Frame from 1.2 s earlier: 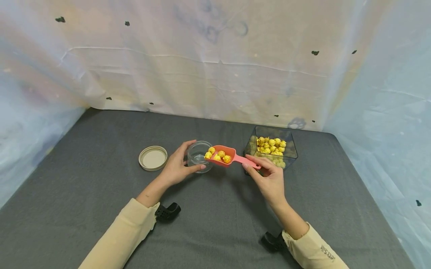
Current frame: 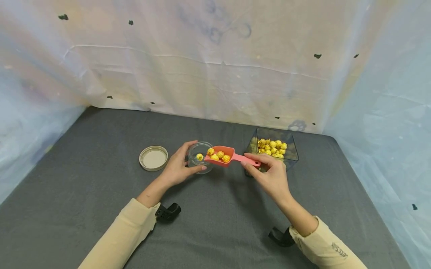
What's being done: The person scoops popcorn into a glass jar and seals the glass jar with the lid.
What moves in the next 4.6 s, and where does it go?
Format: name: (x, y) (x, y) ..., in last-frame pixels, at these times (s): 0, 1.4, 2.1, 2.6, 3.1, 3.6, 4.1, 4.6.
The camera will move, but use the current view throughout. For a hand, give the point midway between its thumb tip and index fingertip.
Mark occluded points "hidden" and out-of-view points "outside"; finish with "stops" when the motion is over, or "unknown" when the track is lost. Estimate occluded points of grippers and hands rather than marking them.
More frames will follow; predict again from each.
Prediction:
pink plastic scoop: (227, 155) (226, 153) (226, 153) (227, 153) (227, 153) (227, 153) (235, 148) (249, 145)
scoopful of yellow popcorn: (217, 155) (213, 155) (204, 158) (202, 161) stops
left hand: (198, 154) (198, 154) (198, 155) (198, 155) (198, 154) (199, 155) (200, 153) (211, 148)
right hand: (241, 160) (241, 155) (240, 154) (242, 154) (243, 156) (243, 158) (252, 155) (266, 153)

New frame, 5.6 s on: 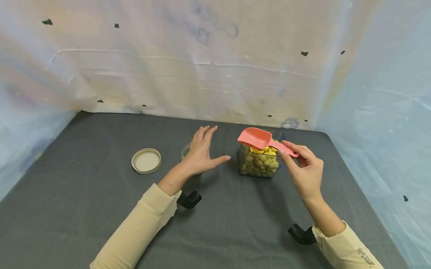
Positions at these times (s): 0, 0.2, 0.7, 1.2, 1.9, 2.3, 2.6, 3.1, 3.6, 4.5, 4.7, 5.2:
pink plastic scoop: (262, 140) (267, 140) (275, 139) (281, 143) (284, 144) (286, 146) (286, 146) (285, 144) (284, 145) (274, 146) stops
right hand: (280, 148) (286, 147) (294, 147) (300, 148) (303, 147) (304, 147) (304, 147) (303, 144) (298, 143) (288, 143) (283, 145) (286, 147)

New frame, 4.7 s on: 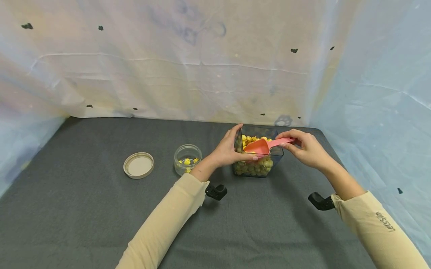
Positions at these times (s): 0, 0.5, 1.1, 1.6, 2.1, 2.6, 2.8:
pink plastic scoop: (263, 146) (265, 147) (263, 145) (266, 144) (269, 142) (271, 139) (275, 135)
scoopful of yellow popcorn: hidden (250, 151) (249, 149) (250, 146) (253, 142) (255, 137) (260, 132)
right hand: (277, 143) (279, 145) (278, 144) (280, 144) (283, 144) (288, 143) (292, 142)

